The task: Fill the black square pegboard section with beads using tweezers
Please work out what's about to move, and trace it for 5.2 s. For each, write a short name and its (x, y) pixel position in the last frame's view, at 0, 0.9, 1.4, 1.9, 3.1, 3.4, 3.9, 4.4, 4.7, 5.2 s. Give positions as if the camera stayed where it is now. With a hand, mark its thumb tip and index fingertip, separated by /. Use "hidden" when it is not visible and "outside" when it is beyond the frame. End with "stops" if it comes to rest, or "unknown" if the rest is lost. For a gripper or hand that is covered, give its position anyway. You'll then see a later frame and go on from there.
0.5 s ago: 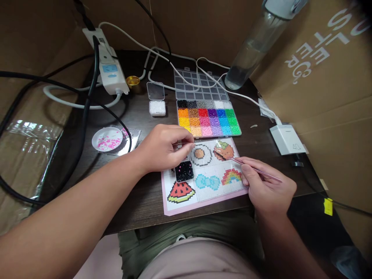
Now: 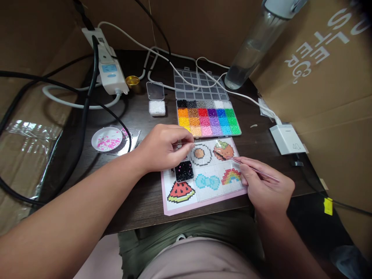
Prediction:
pink tweezers: (254, 169) (254, 169) (256, 170) (263, 173) (218, 186) (221, 187) (238, 188) (253, 175) (260, 168) (255, 167)
right hand: (240, 165)/(241, 158) (239, 165)/(240, 158) (242, 164)/(241, 160) (250, 166)/(247, 159) (207, 183)/(200, 183) (209, 184)/(204, 184) (225, 185)/(225, 181) unknown

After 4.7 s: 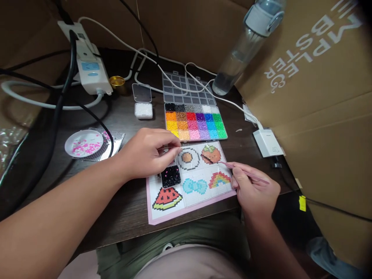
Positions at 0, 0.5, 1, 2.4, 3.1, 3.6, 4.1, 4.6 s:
pink tweezers: (245, 172) (240, 171) (240, 172) (205, 194) (207, 194) (217, 194) (248, 173) (241, 172)
right hand: (234, 167)/(230, 163) (229, 166)/(226, 162) (229, 167)/(226, 162) (195, 191)/(188, 189) (196, 190)/(189, 189) (206, 191)/(204, 187) (237, 167)/(233, 163) (230, 167)/(227, 163)

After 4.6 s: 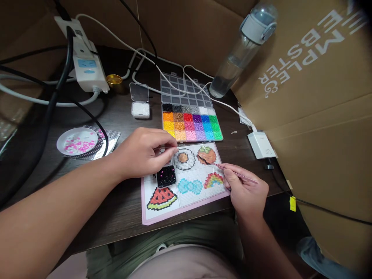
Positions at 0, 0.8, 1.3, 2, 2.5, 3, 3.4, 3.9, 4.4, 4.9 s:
pink tweezers: (235, 173) (235, 192) (201, 193) (200, 193) (247, 175) (235, 174) (235, 174) (235, 174) (233, 174) (237, 174)
right hand: (225, 168)/(222, 164) (217, 186)/(217, 181) (192, 192)/(185, 190) (190, 192)/(183, 192) (235, 171)/(232, 167) (226, 171)/(224, 167) (225, 170)/(223, 166) (225, 170)/(223, 166) (223, 170)/(221, 166) (227, 170)/(225, 166)

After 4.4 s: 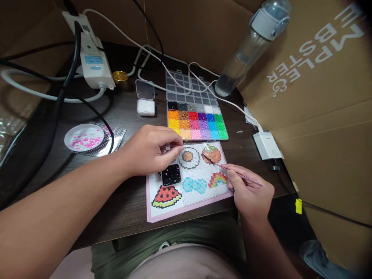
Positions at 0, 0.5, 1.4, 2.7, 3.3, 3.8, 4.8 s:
pink tweezers: (238, 174) (242, 174) (257, 169) (252, 168) (205, 193) (204, 190) (232, 193)
right hand: (228, 170)/(226, 166) (233, 170)/(230, 165) (255, 165)/(250, 163) (244, 163)/(243, 158) (196, 191)/(191, 185) (193, 188)/(186, 184) (215, 188)/(217, 183)

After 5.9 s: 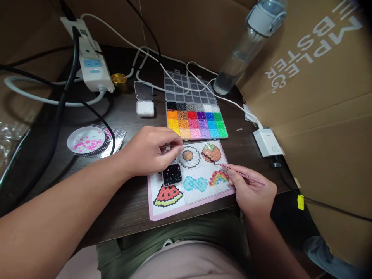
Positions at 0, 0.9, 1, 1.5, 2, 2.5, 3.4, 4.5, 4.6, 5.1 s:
pink tweezers: (239, 173) (240, 173) (241, 173) (241, 174) (243, 174) (244, 184) (204, 197) (202, 194) (204, 194) (246, 176)
right hand: (229, 169)/(229, 164) (229, 169)/(228, 164) (229, 169)/(228, 164) (230, 169)/(229, 164) (231, 169)/(230, 164) (231, 179)/(230, 172) (190, 194)/(184, 190) (189, 189)/(182, 189) (191, 190)/(185, 189) (234, 170)/(232, 163)

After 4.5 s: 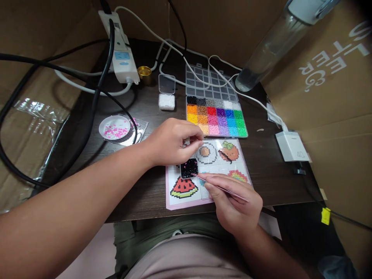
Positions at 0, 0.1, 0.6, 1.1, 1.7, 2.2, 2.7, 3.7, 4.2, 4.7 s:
pink tweezers: (221, 188) (223, 188) (267, 177) (259, 177) (261, 178) (258, 178) (259, 178) (257, 176) (259, 177) (260, 178)
right hand: (207, 183)/(202, 181) (209, 184)/(205, 182) (254, 169)/(252, 162) (247, 171)/(246, 164) (248, 171)/(247, 166) stops

